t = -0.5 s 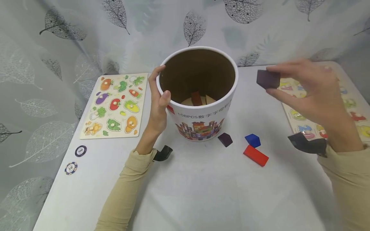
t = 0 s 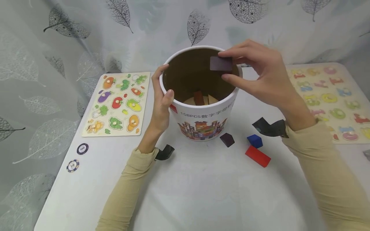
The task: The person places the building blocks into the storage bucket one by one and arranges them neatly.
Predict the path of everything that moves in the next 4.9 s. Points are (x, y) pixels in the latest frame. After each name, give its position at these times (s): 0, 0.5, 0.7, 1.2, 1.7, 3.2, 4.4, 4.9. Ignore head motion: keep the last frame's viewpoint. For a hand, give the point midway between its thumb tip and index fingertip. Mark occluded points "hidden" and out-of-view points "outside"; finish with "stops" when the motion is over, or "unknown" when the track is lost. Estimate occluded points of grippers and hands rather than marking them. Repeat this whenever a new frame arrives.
blue cube block: (255, 141) (255, 141) (255, 141) (255, 141) (259, 137) (222, 67) hidden hidden
right hand: (226, 69) (229, 74) (245, 76) (255, 133) (252, 142) (228, 72) (260, 140) (254, 155)

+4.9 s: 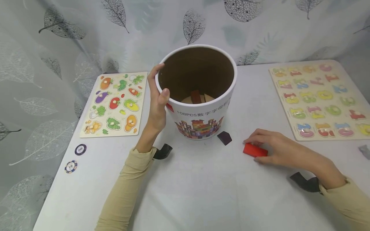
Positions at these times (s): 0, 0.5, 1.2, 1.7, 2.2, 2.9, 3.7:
red rectangular block: (255, 151) (260, 140) (214, 65) (211, 78) hidden hidden hidden
dark purple cube block: (224, 138) (224, 138) (224, 138) (224, 138) (224, 138) (225, 138) (235, 133)
right hand: (251, 153) (256, 143) (217, 68) (216, 71) unknown

